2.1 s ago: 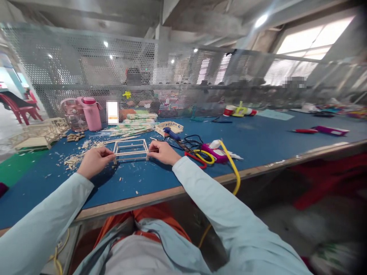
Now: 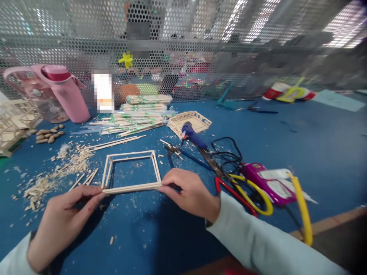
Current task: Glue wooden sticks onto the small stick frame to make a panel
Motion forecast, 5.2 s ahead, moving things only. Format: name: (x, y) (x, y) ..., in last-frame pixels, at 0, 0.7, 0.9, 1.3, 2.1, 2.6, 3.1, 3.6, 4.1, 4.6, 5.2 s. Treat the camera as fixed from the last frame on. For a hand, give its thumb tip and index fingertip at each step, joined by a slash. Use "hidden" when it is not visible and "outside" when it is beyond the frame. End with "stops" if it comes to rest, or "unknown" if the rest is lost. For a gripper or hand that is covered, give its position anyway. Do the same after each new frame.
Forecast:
right hand: (160, 186)/(164, 189) (160, 185)/(165, 191) (161, 185)/(164, 190) (159, 182)/(155, 185) (159, 184)/(155, 186) (159, 183)/(155, 186) (159, 182)/(154, 185) (158, 182)/(154, 185) (157, 185)/(155, 186) (161, 182)/(155, 184) (161, 184)/(158, 186)

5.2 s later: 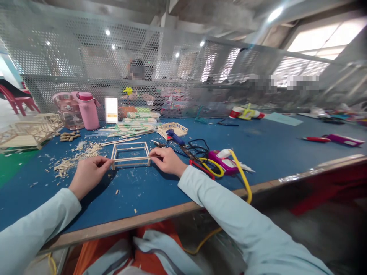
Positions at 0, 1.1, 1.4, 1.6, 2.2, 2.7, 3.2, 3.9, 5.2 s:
thin wooden stick: (131, 159) (142, 157) (141, 160) (133, 145) (145, 153) (154, 173) (153, 176) (135, 142) (140, 147)
blue-handled cutting pliers: (162, 146) (162, 146) (162, 146) (162, 146) (168, 139) (166, 137) (182, 177) (153, 155) (148, 157)
left hand: (113, 160)/(110, 166) (140, 158)/(140, 165) (139, 160)/(141, 165) (131, 149)/(132, 152) (138, 156)/(142, 162) (149, 173)/(152, 182) (150, 176)/(154, 187) (134, 146)/(136, 156) (135, 153)/(132, 168)
right hand: (152, 158)/(150, 160) (147, 161)/(142, 161) (147, 161)/(142, 158) (164, 143)/(164, 146) (171, 145)/(172, 143) (168, 157)/(171, 156) (152, 199)/(144, 163) (163, 169)/(153, 149) (155, 168)/(147, 152)

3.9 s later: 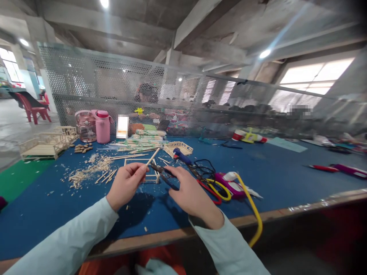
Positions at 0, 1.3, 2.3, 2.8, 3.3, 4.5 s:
thin wooden stick: (150, 160) (152, 165) (147, 172) (141, 156) (148, 165) (141, 174)
blue-handled cutting pliers: (162, 173) (157, 175) (166, 166) (169, 166) hidden hidden
left hand: (150, 165)/(149, 173) (148, 170)/(144, 184) (152, 172)/(151, 181) (142, 164)/(148, 159) (146, 169)/(151, 163) (126, 175)/(124, 175)
right hand: (173, 188)/(163, 167) (164, 186)/(157, 170) (170, 182)/(164, 182) (164, 172)/(173, 168) (153, 167)/(153, 173) (157, 174)/(155, 174)

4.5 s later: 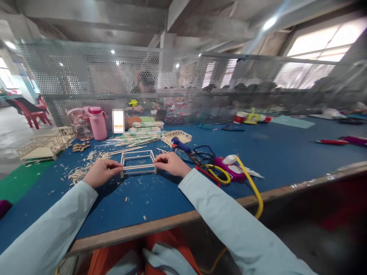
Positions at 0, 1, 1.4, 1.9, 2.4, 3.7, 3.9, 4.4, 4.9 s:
thin wooden stick: (138, 167) (138, 165) (138, 165) (137, 165) (145, 164) (145, 164) (145, 164) (146, 165) (140, 153)
scissors with red and yellow handles: (206, 168) (206, 168) (206, 168) (206, 168) (206, 168) (199, 165) (200, 165) (200, 166) (182, 161)
left hand: (123, 169)/(123, 170) (125, 171)/(123, 169) (123, 172)/(121, 169) (116, 166)/(120, 162) (145, 167)/(143, 164) unknown
right hand: (155, 165)/(153, 166) (155, 164)/(153, 163) (154, 164)/(152, 163) (154, 165)/(152, 163) (154, 165)/(152, 164) (202, 171)/(206, 170) (205, 173)/(207, 168) (214, 175)/(207, 165) (178, 173)/(178, 158)

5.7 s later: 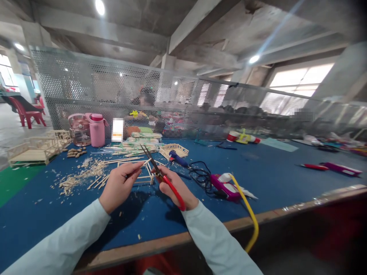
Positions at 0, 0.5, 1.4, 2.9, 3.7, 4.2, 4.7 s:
thin wooden stick: (142, 164) (144, 167) (143, 167) (143, 169) (136, 160) (143, 162) (142, 169)
scissors with red and yellow handles: (159, 173) (160, 175) (161, 177) (160, 179) (197, 199) (198, 195) (198, 188)
left hand: (141, 171)/(145, 163) (141, 172)/(149, 168) (138, 171)/(146, 166) (137, 174)/(147, 169) (132, 169)/(138, 161) (141, 169)/(146, 163) (135, 168)/(138, 161)
right hand: (160, 185)/(151, 174) (158, 182)/(154, 180) (161, 192)/(152, 177) (159, 189)/(152, 180) (200, 204)/(195, 199) (159, 169)/(152, 164) (154, 170)/(151, 171)

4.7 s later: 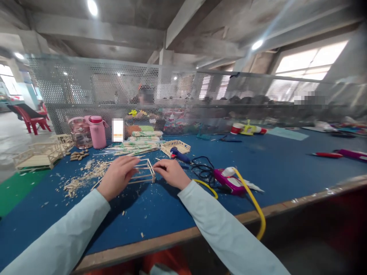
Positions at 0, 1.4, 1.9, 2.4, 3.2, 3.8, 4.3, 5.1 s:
thin wooden stick: (142, 168) (134, 174) (134, 173) (133, 174) (134, 174) (135, 174) (136, 174) (141, 173)
left hand: (135, 168)/(138, 161) (119, 168)/(120, 169) unknown

